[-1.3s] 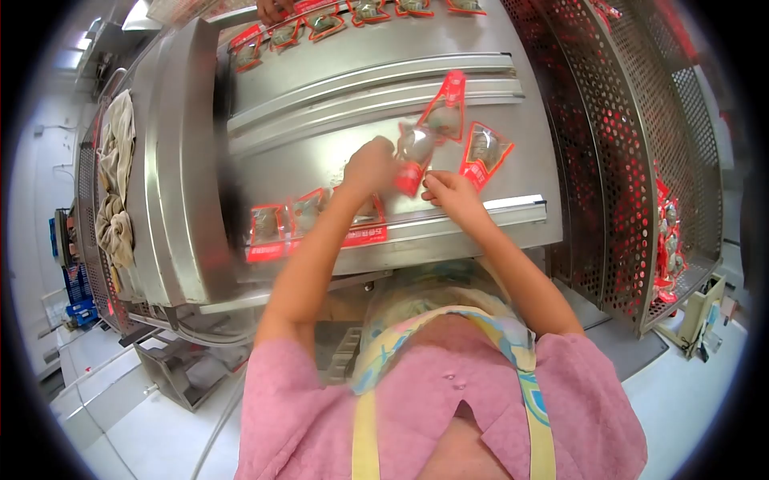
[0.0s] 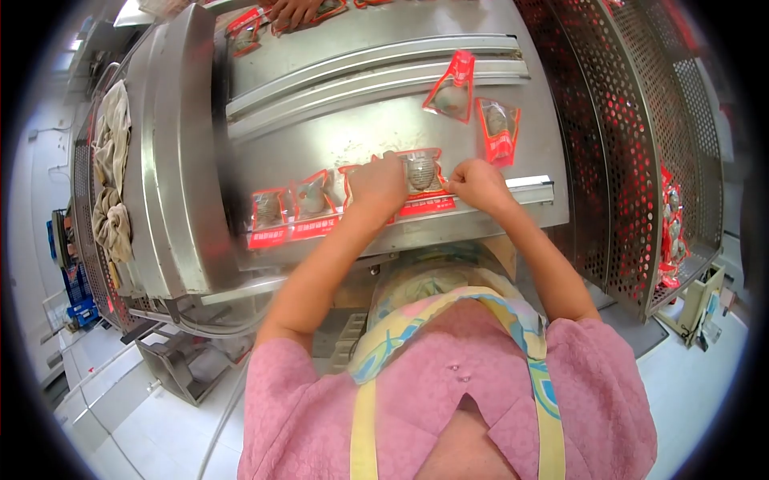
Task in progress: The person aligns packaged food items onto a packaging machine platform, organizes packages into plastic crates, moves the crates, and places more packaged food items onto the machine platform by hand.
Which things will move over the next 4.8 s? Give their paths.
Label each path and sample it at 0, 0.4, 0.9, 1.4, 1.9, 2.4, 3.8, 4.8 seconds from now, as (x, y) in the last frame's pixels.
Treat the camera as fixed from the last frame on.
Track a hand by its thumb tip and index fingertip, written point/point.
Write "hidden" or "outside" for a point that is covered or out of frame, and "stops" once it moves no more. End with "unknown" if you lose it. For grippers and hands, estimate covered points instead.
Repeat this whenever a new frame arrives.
red and clear food pouch: (497, 128) (497, 128) (506, 136) (478, 150) (481, 163) (479, 164) (468, 159) (468, 159)
red and clear food pouch: (453, 91) (453, 91) (453, 91) (453, 91) (453, 91) (452, 90) (532, 155) (531, 166)
left hand: (398, 194)/(387, 166) (420, 225)/(421, 204) (497, 160)/(485, 152) (460, 175)/(451, 153) (456, 168)/(444, 146) (479, 208)/(487, 192) (529, 171)/(523, 168) (523, 177)/(522, 157)
right hand: (449, 186)/(459, 188) (518, 152)/(515, 158) (516, 149)/(517, 161) (497, 165)/(505, 166) (500, 182)/(511, 181) (463, 82)/(466, 76) (551, 162)/(552, 171) (546, 174)/(547, 176)

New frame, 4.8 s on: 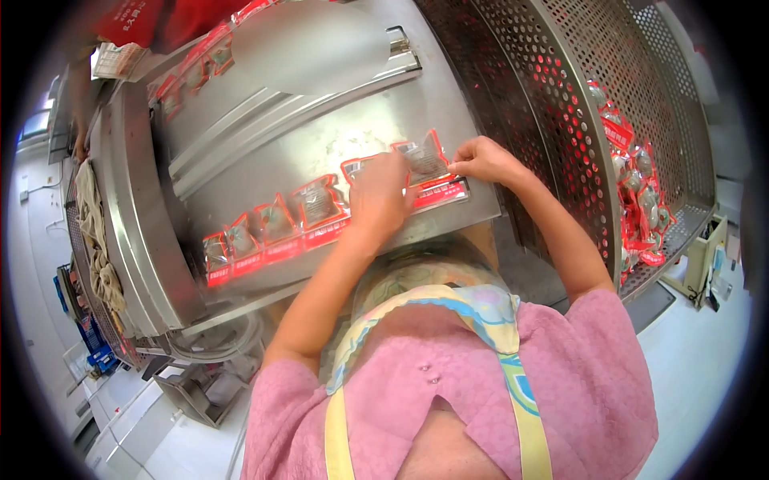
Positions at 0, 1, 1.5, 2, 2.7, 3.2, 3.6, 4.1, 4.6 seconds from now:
red and clear food pouch: (428, 168) (394, 188) hidden hidden hidden hidden hidden hidden hidden
steel vacuum sealer lid with handle: (130, 222) (130, 222) (130, 222) (133, 260) (109, 322) (154, 249) (207, 226) (195, 211) (123, 334)
left hand: (411, 185)/(404, 164) (350, 314)/(346, 308) (257, 373)/(260, 371) (271, 380)/(276, 377) (188, 450)/(184, 458) (210, 371)/(203, 366) (272, 326)/(265, 324) (275, 334)/(253, 331) (181, 348)/(169, 343)
right hand: (453, 170)/(460, 171) (417, 225)/(418, 221) (155, 387)/(142, 379) (166, 353)/(163, 340) (155, 405)/(139, 384) (308, 359)/(305, 366) (368, 302)/(375, 301) (377, 286)/(386, 266) (166, 359)/(166, 349)

